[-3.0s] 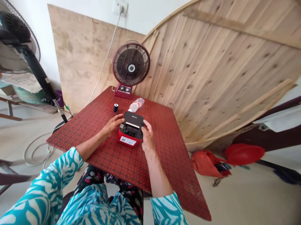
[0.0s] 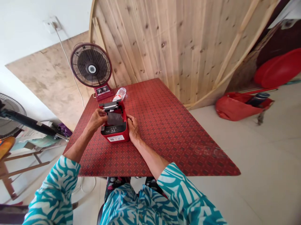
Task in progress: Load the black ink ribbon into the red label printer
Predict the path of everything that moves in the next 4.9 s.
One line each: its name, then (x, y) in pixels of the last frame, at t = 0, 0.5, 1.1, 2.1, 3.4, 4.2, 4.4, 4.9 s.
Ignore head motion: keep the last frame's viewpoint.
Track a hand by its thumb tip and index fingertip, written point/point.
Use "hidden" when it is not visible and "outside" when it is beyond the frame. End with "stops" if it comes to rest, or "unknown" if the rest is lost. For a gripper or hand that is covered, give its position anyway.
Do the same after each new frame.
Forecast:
black ink ribbon roll: (97, 111) (86, 116) (92, 121) stops
black ink ribbon roll: (100, 115) (100, 115) (100, 115) hidden (112, 119) (116, 122) (116, 122) (115, 126)

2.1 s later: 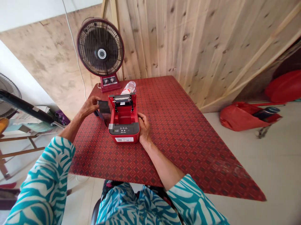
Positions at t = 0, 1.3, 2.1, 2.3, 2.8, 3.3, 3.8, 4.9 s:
black ink ribbon roll: hidden (124, 118) (125, 120) (126, 122) (125, 127) (122, 131) (123, 132) (122, 129)
right hand: (139, 118)/(136, 114) (138, 118)/(135, 114) (138, 117)/(135, 114) (138, 118)/(135, 114) (138, 119)/(135, 115) (140, 116)/(139, 112) (141, 106)/(135, 106) (137, 120)/(137, 111)

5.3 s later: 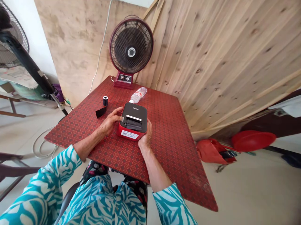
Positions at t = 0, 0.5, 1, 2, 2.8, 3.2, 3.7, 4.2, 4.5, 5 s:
black ink ribbon roll: (105, 102) (105, 102) (105, 102) hidden hidden (107, 99) (109, 103) (112, 110) (123, 115) (125, 114)
black ink ribbon roll: (134, 124) (134, 124) (134, 124) (144, 110) (118, 98) stops
left hand: (122, 119)/(125, 108) (122, 119)/(124, 107) (122, 115)/(124, 109) (129, 112)/(133, 108) (116, 99)/(115, 96) (103, 101)/(103, 94) unknown

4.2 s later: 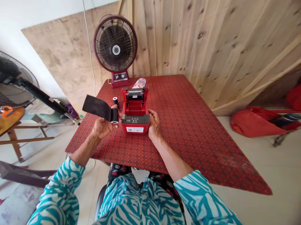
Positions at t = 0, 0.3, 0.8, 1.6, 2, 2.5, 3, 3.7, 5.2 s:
red label printer with black lid: (135, 114) (136, 113) (134, 113) (133, 113) (133, 113) (134, 113) (135, 113) (137, 113) (136, 120)
black ink ribbon roll: (109, 113) (118, 115) (115, 113) (131, 109) (133, 110) (135, 110) (136, 118) stops
left hand: (110, 114)/(116, 105) (112, 113)/(115, 106) (119, 112)/(115, 104) (134, 112)/(131, 107) (131, 114)/(132, 110) (133, 111)/(131, 108) (130, 122)/(132, 122) (128, 134)/(134, 131) (125, 113)/(124, 106)
right hand: (149, 114)/(147, 111) (149, 114)/(146, 111) (148, 114)/(145, 110) (148, 113)/(145, 110) (148, 114)/(145, 110) (148, 114)/(145, 111) (148, 115)/(146, 111) (152, 89)/(148, 87) (145, 110)/(147, 102)

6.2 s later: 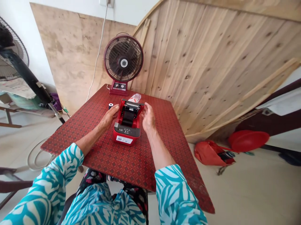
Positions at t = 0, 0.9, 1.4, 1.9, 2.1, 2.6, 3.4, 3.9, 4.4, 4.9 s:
black ink ribbon roll: (128, 117) (128, 117) (129, 118) (130, 120) (130, 116) (128, 116) (129, 115) (127, 122) (129, 129) (128, 128)
right hand: (150, 108)/(144, 106) (142, 104)/(139, 101) (142, 104)/(140, 101) (142, 103)/(138, 100) (141, 102)/(138, 99) (141, 103)/(139, 100) (141, 103)/(139, 99) (141, 102)/(139, 99) (136, 132)/(133, 124) (132, 136)/(127, 136)

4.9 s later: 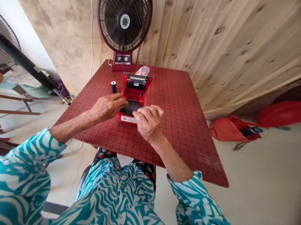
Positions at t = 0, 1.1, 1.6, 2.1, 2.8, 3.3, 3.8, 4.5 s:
red label printer with black lid: (134, 99) (133, 100) (131, 104) stops
left hand: (122, 104)/(125, 105) (128, 71)/(128, 67) (123, 97)/(124, 83) (124, 97)/(122, 87) (124, 97)/(124, 93) (125, 99)/(126, 91) (120, 99)/(122, 96) (118, 103)/(122, 98)
right hand: (136, 116)/(130, 116) (134, 120)/(129, 120) (131, 123)/(127, 122) (144, 99)/(149, 91) (144, 102)/(145, 92) (142, 101)/(146, 91) (143, 101)/(142, 92) (142, 101)/(141, 94)

